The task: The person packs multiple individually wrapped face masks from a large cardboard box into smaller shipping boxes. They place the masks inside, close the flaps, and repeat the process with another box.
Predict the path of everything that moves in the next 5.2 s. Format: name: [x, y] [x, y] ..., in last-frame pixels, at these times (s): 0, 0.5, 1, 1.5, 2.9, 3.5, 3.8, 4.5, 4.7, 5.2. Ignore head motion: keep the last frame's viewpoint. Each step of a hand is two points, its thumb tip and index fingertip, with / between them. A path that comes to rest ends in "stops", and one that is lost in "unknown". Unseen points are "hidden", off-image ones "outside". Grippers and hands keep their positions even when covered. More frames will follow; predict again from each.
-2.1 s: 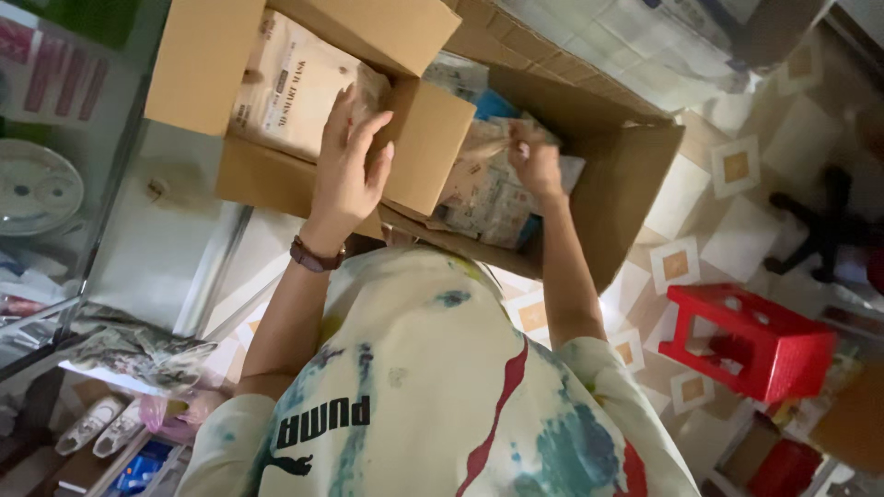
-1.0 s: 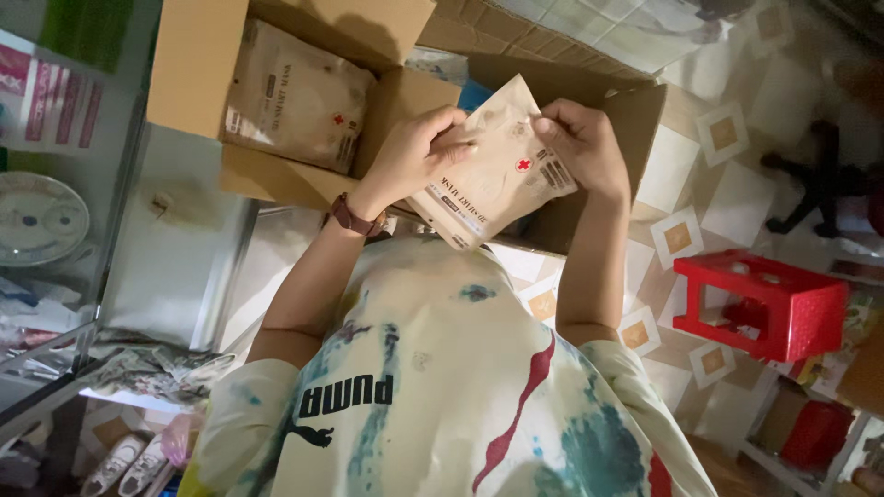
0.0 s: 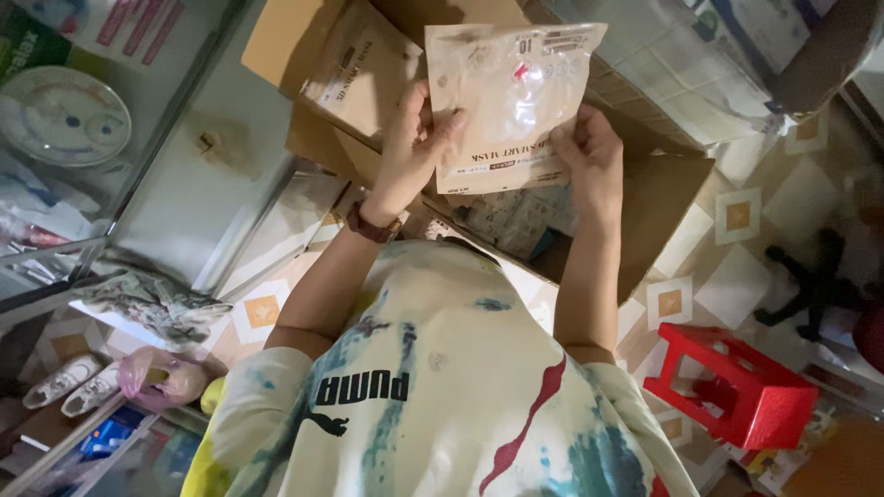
beige face mask packet: [508, 108] [429, 59] [376, 72] stops
beige face mask packet: hidden hidden hidden hidden [511, 161] [512, 163] [550, 170] [612, 177] [603, 165] [579, 120]
left hand: [458, 114]/[450, 90] [302, 81]/[283, 40] [306, 79]/[282, 39] [310, 84]/[290, 39] [487, 137]/[497, 111] [499, 144]/[512, 119] [516, 171]/[530, 141] [551, 187]/[561, 170] [543, 170]/[549, 158] [529, 171]/[534, 149]
right hand: [556, 126]/[564, 106] [500, 56]/[495, 52] [409, 53]/[414, 48] [446, 112]/[430, 80] [506, 183]/[502, 181] [519, 164]/[517, 166] [591, 155]/[584, 155] [715, 205]/[703, 186] [689, 198]/[713, 174] [616, 174]/[613, 170]

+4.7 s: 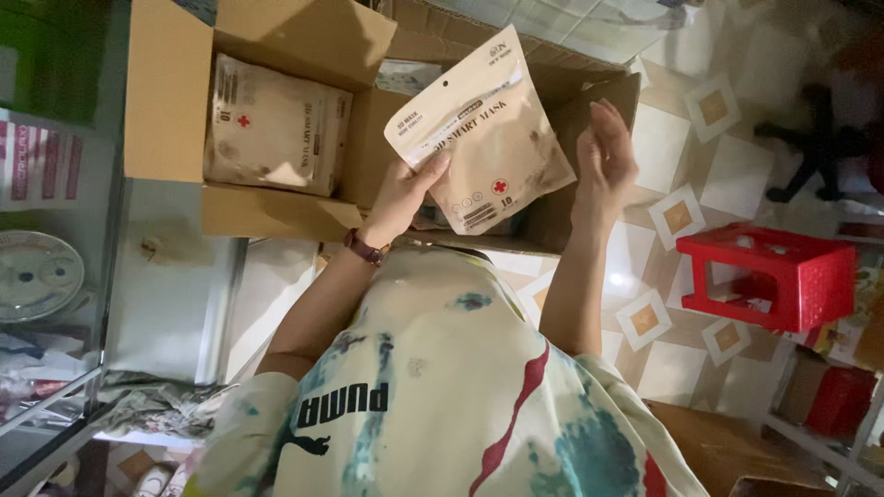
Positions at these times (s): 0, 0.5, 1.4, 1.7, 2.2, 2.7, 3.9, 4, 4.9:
beige face mask packet: [479, 135] [445, 105] [334, 98] [290, 119] [289, 124] [287, 121] [280, 124] stops
beige face mask packet: hidden hidden hidden hidden hidden hidden [442, 156] [441, 157] [526, 136]
left hand: [442, 158]/[450, 144] [426, 164]/[431, 141] [166, 148]/[123, 126] [162, 149]/[119, 125] [165, 145]/[131, 121] [177, 141]/[144, 117] [413, 160]/[410, 139] [413, 160]/[412, 139] [466, 186]/[474, 171]
right hand: [588, 133]/[601, 102] [516, 135]/[516, 132] [399, 105]/[395, 94] [337, 113]/[333, 98] [340, 123]/[339, 83] [315, 184]/[306, 144] [453, 169]/[466, 156] [450, 172]/[457, 168] [528, 152]/[513, 143]

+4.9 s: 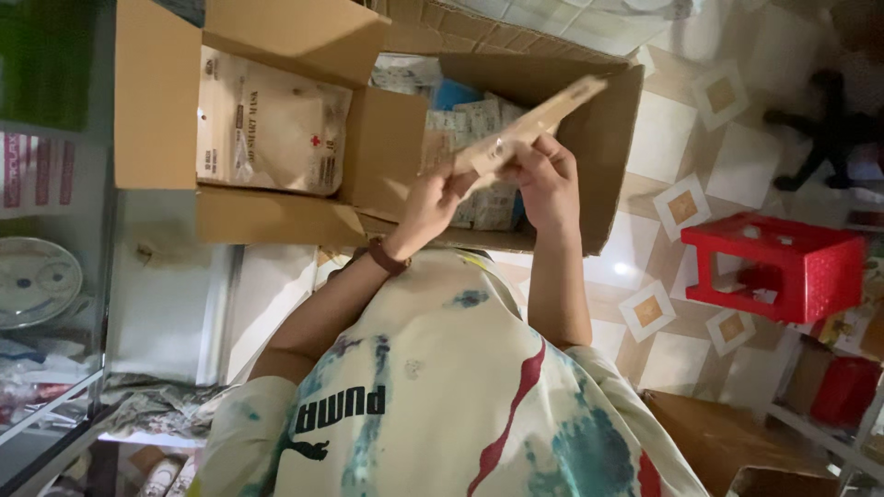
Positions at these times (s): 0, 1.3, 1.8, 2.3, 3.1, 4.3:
small cardboard box: [274, 124] [274, 124] [274, 124] [274, 124] [274, 124] [293, 109]
beige face mask packet: [525, 130] [423, 135] [298, 123] [290, 120] [280, 114] [276, 110]
left hand: [464, 181]/[472, 166] [270, 120]/[266, 92] [192, 127]/[168, 102] [197, 128]/[172, 100] [204, 125]/[180, 98] [415, 188]/[409, 157]
right hand: [527, 147]/[511, 138] [495, 121]/[484, 123] [359, 115]/[350, 115] [343, 116]/[331, 112] [333, 176]/[318, 146] [451, 157]/[461, 145]

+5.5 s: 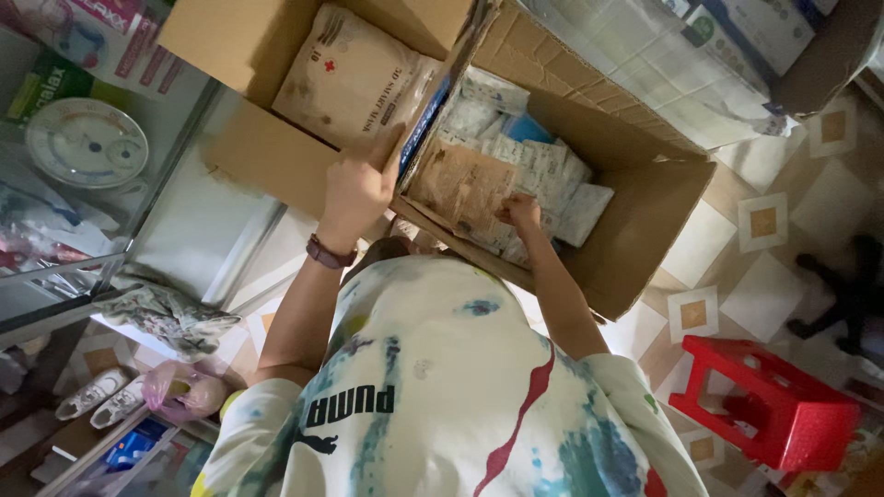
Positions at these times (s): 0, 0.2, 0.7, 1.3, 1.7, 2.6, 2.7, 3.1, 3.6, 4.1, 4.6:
small cardboard box: [345, 88] [344, 83] [372, 104] [374, 101] [380, 102] [380, 102] [380, 102] [388, 106] [365, 98] [368, 99] [375, 99]
beige face mask packet: [467, 191] [466, 189] [505, 170] [598, 126] [592, 111] [407, 95] [428, 71] [400, 114] [365, 101] [394, 98] [394, 98]
left hand: [399, 160]/[382, 177] [404, 173]/[383, 188] [425, 192]/[430, 152] [438, 221]/[440, 164] [448, 227]/[440, 154] [365, 117]/[371, 113] [313, 88]/[296, 52] [268, 84]/[267, 44] [232, 56]/[227, 17] [235, 60]/[227, 20] [238, 53]/[229, 20]
right hand: [503, 198]/[504, 203] [502, 196]/[504, 206] [524, 182]/[523, 183] [644, 180]/[656, 150] [653, 173]/[663, 164] [480, 117]/[492, 76] [492, 102]/[507, 67] [457, 128]/[453, 100] [424, 148]/[416, 115] [424, 161]/[411, 137] [496, 178]/[488, 176]

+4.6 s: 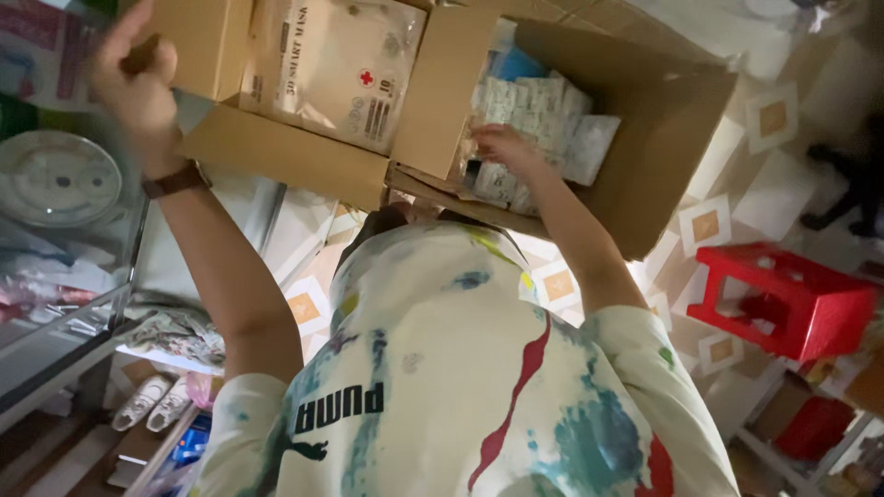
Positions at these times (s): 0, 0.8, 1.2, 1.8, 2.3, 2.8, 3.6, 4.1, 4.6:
small cardboard box: [331, 72] [350, 61] [362, 71] [364, 72] [371, 68] [363, 77] [365, 67] [366, 69] [339, 61]
beige face mask packet: hidden [476, 157] [566, 91] [556, 9] [336, 113] [357, 111] [368, 71] [366, 73] [343, 64]
left hand: [169, 48]/[148, 11] [190, 50]/[169, 4] [206, 55]/[180, 14] [221, 50]/[194, 13] [220, 43]/[196, 3] [221, 48]/[196, 9] [221, 49]/[198, 11] [223, 45]/[201, 7] [172, 32]/outside
right hand: [480, 133]/[472, 132] [461, 146]/[455, 146] [567, 101]/[604, 70] [559, 110]/[558, 106] [367, 182]/[344, 154] [401, 72]/[400, 37] [444, 96]/[437, 56] [424, 122]/[442, 90] [455, 158]/[465, 126]

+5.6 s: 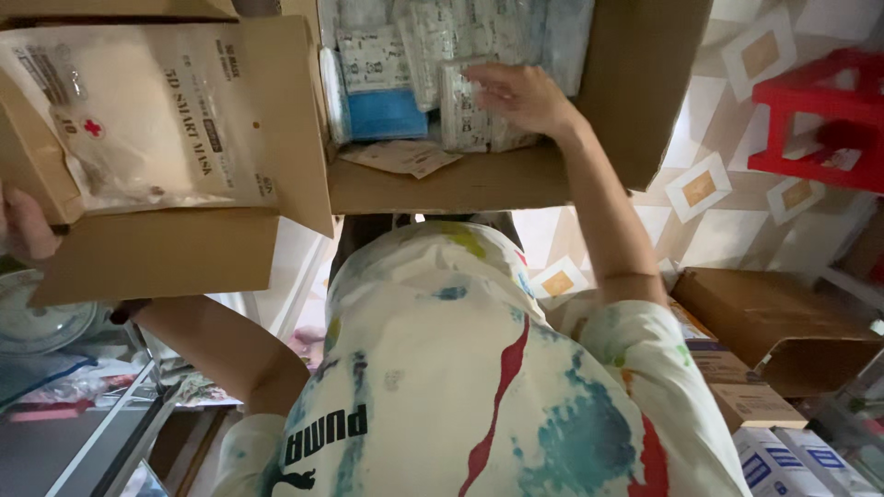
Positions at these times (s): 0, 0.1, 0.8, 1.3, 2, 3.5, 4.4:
small cardboard box: [152, 131] [150, 134] [191, 114] [188, 112] [188, 111] [189, 111] [178, 113]
beige face mask packet: [402, 157] [402, 157] [422, 133] [489, 53] [362, 137] [166, 130] [166, 130]
left hand: [54, 205]/[7, 180] [59, 207]/[13, 182] [37, 172]/[10, 134] [36, 180]/[6, 135] [44, 165]/[31, 128] [50, 163]/[19, 131] [45, 177]/outside
right hand: [475, 107]/[464, 76] [477, 121]/[465, 95] [440, 136]/[429, 129] [534, 87]/[520, 69] [448, 76]/outside [306, 145]/[247, 75] [366, 133]/[351, 79]

